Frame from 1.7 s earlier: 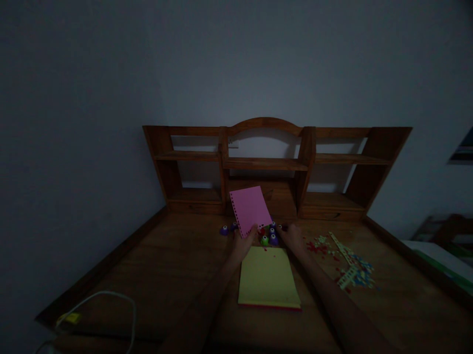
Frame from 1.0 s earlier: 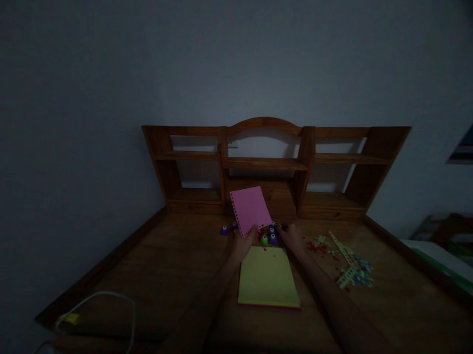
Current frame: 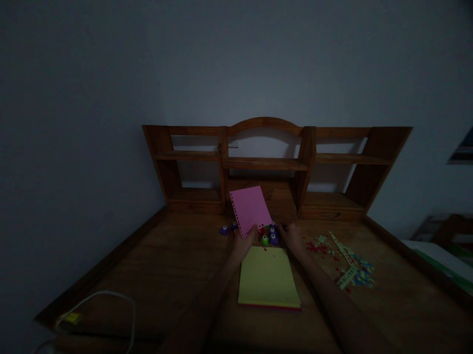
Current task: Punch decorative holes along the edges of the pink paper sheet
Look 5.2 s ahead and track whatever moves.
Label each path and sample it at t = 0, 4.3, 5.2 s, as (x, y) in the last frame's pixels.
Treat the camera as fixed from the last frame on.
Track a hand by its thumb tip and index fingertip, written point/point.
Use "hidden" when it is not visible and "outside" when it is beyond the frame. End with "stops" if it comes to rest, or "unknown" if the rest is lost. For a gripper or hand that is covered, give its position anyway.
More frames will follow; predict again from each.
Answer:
pink paper sheet: hidden (227, 209) (241, 208)

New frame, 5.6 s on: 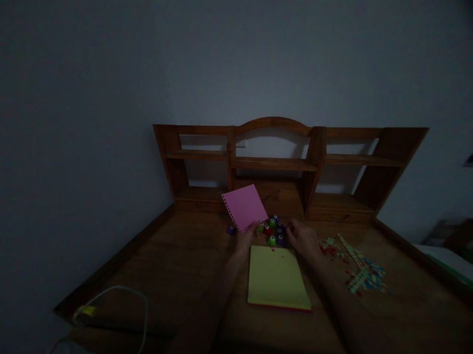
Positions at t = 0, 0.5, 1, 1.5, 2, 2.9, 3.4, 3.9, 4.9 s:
pink paper sheet: (245, 206) (242, 206) (243, 207) (239, 206) (219, 209) (224, 199) stops
left hand: (259, 221)/(258, 227) (256, 221)/(256, 225) (256, 221)/(256, 226) (254, 219)/(254, 225) (239, 216)/(238, 221) (230, 206)/(239, 219) stops
right hand: (290, 228)/(290, 228) (289, 228)/(289, 229) (288, 228)/(289, 229) (288, 229)/(289, 228) (287, 229)/(289, 230) (252, 232)/(246, 225) (245, 236)/(240, 223) (247, 237)/(244, 234) (266, 220)/(265, 219)

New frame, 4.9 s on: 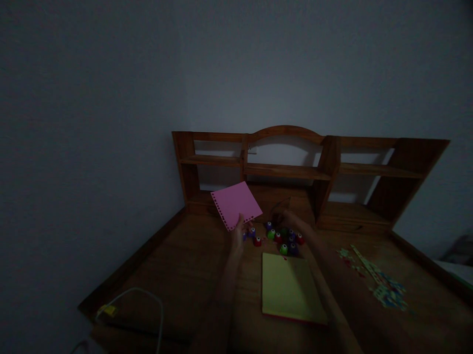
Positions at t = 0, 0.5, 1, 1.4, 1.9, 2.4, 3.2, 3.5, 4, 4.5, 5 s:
pink paper sheet: (238, 205) (238, 205) (253, 206) (263, 212) (263, 213) (266, 215) (270, 217) stops
green craft punch: (280, 225) (278, 223) (287, 215) (290, 239) (285, 240) (286, 240) (285, 241) (285, 243) stops
right hand: (278, 227)/(277, 227) (285, 231)/(283, 231) (286, 216)/(286, 211) (285, 244)/(286, 235) (283, 248)/(284, 238) (284, 247)/(285, 239) (287, 242)/(283, 239) (288, 241)/(283, 237) (288, 241)/(284, 239) (289, 242)/(286, 242) (289, 242)/(287, 243)

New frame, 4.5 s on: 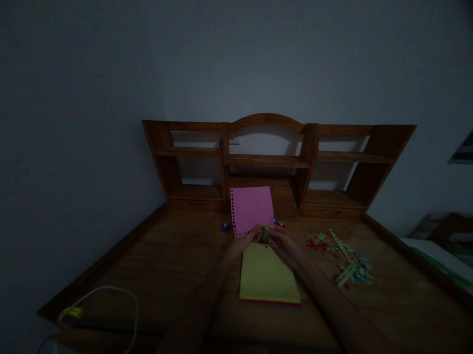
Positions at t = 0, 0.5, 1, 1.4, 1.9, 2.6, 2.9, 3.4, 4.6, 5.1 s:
left hand: (260, 225)/(258, 224) (260, 225)/(259, 227) (262, 226)/(259, 234) (262, 227)/(259, 239) (261, 226)/(259, 233) (260, 224)/(259, 225) (260, 225)/(258, 221) (262, 227)/(261, 225) stops

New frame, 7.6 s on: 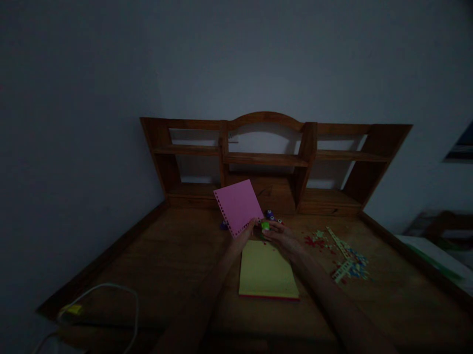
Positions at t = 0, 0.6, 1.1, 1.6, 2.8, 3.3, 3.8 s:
pink paper sheet: (239, 206) (239, 206) (240, 205) (244, 206) (246, 209) stops
green craft punch: (265, 226) (267, 224) (278, 219) (271, 222) (266, 228) stops
right hand: (265, 234)/(264, 223) (269, 226)/(268, 224) (278, 217)/(277, 218) (270, 225)/(270, 220) (267, 227)/(265, 227) stops

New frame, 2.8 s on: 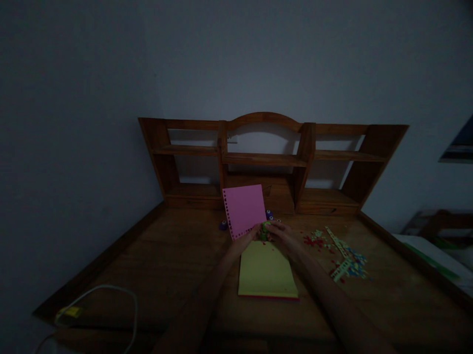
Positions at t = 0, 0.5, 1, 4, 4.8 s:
right hand: (266, 227)/(264, 226) (267, 228)/(265, 227) (266, 227)/(265, 228) (279, 223)/(280, 226) (279, 224)/(279, 227)

